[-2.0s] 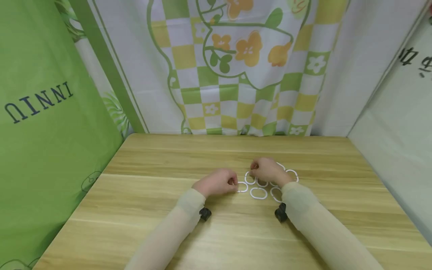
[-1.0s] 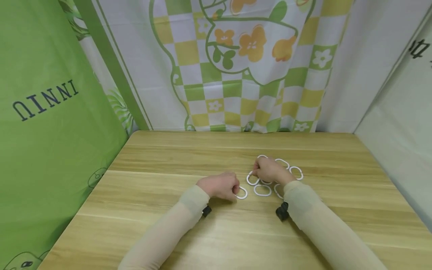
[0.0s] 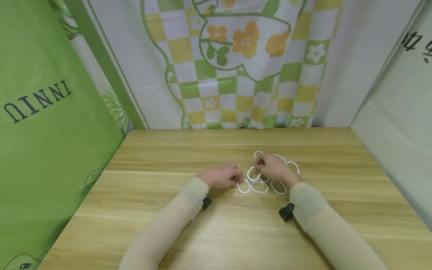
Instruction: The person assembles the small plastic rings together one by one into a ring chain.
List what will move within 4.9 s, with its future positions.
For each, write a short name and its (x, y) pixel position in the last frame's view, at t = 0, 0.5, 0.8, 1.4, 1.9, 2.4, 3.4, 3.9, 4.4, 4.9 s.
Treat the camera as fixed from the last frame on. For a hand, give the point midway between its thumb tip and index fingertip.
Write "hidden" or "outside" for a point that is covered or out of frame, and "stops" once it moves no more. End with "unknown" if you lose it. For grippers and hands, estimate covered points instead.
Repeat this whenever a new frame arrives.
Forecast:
white oval plastic ring: (243, 185) (237, 180) (232, 186) (233, 177) stops
white oval plastic ring: (254, 173) (251, 176) (245, 179) (239, 177) (238, 176) (238, 178) (235, 164) (233, 165) (234, 166) (235, 169)
white oval plastic ring: (262, 174) (262, 174) (262, 174) (262, 174) (262, 174) (262, 174) (262, 174) (263, 174) (259, 176) (246, 170)
left hand: (241, 185) (237, 180) (237, 179) (234, 177) (235, 176) (233, 174) (231, 167) stops
right hand: (258, 167) (254, 169) (247, 173) (242, 169) (240, 170) (240, 171) (251, 158) (264, 168) (262, 170) (249, 163)

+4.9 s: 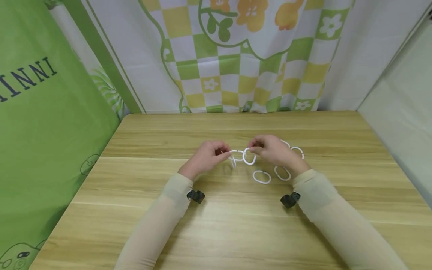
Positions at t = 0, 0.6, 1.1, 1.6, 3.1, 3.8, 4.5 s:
white oval plastic ring: (234, 161) (236, 167) (238, 172) (237, 167) (233, 166) (234, 165) (237, 172)
white oval plastic ring: (238, 155) (239, 159) (245, 164) (238, 161) (232, 158) (234, 158) (237, 162)
white oval plastic ring: (249, 156) (245, 158) (243, 154) (240, 150) (235, 149) (239, 152) (243, 155)
white oval plastic ring: hidden hidden hidden hidden (264, 146) (258, 147) (248, 150)
right hand: (252, 149) (247, 150) (249, 147) (248, 145) (264, 141) (260, 141) (250, 144)

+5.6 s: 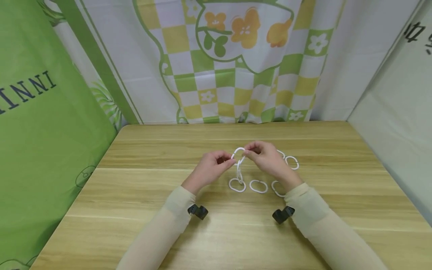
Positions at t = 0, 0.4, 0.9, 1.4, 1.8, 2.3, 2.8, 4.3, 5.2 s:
white oval plastic ring: (240, 167) (235, 167) (233, 169) (233, 171) (236, 172) (240, 171) (241, 174) (243, 178) hidden
white oval plastic ring: (238, 156) (237, 155) (238, 160) (238, 161) (238, 162) (242, 164) (244, 167) (241, 170) hidden
white oval plastic ring: (277, 155) (277, 155) (277, 154) (275, 158) (268, 155) (253, 159) (247, 162) (241, 159) (243, 164)
right hand: (247, 151) (261, 152) (277, 149) (274, 154) (268, 149) (255, 152) (250, 155) (250, 155) (269, 168)

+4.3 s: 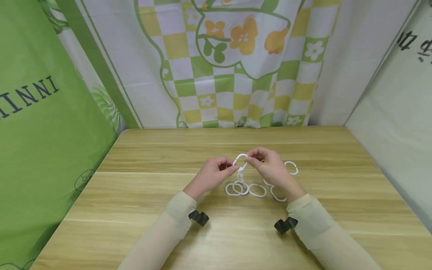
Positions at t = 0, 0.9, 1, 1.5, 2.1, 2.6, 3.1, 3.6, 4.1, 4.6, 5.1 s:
white oval plastic ring: (240, 162) (242, 167) (242, 167) (242, 168) (242, 169) (245, 171) (247, 174) (247, 175) (246, 178) (239, 175) (237, 174)
white oval plastic ring: (269, 178) (270, 179) (270, 179) (270, 179) (268, 169) (260, 173) (254, 175) (251, 172) (248, 167) stops
right hand: (249, 158) (268, 172) (268, 173) (270, 170) (268, 159) (261, 161) (255, 162) (254, 161) (252, 157) (272, 151) (291, 161)

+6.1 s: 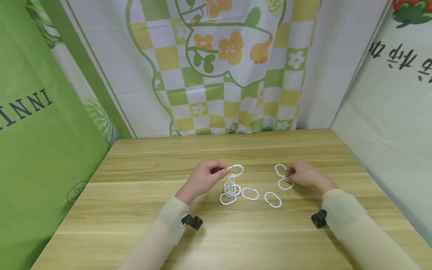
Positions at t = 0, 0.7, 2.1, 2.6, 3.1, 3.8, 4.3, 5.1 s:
white oval plastic ring: (235, 170) (234, 170) (239, 180) (239, 180) (242, 183) (235, 183) hidden hidden
white oval plastic ring: (286, 183) (283, 183) (244, 180) (243, 180) (240, 175) (236, 171) stops
left hand: (232, 170) (230, 169) (238, 177) (237, 176) (238, 176) (232, 171) stops
right hand: (288, 178) (284, 175) (247, 172) (247, 172) (247, 167) (259, 176) (268, 191) (268, 187)

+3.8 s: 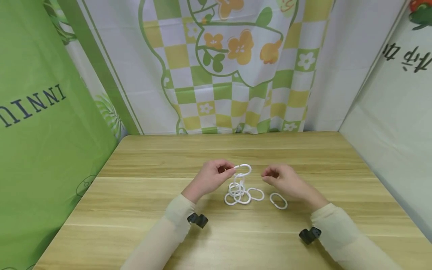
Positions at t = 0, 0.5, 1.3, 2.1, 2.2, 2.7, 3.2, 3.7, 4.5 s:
white oval plastic ring: (242, 170) (242, 171) (242, 171) (246, 178) (246, 177) (247, 178) (246, 182) (240, 179) hidden
white oval plastic ring: (278, 201) (278, 201) (273, 197) (252, 175) (251, 175) (250, 176) (247, 171) (242, 169) (242, 171)
right hand: (265, 177) (274, 192) (273, 188) (255, 167) (255, 167) (255, 169) (254, 165) (263, 164) (289, 169)

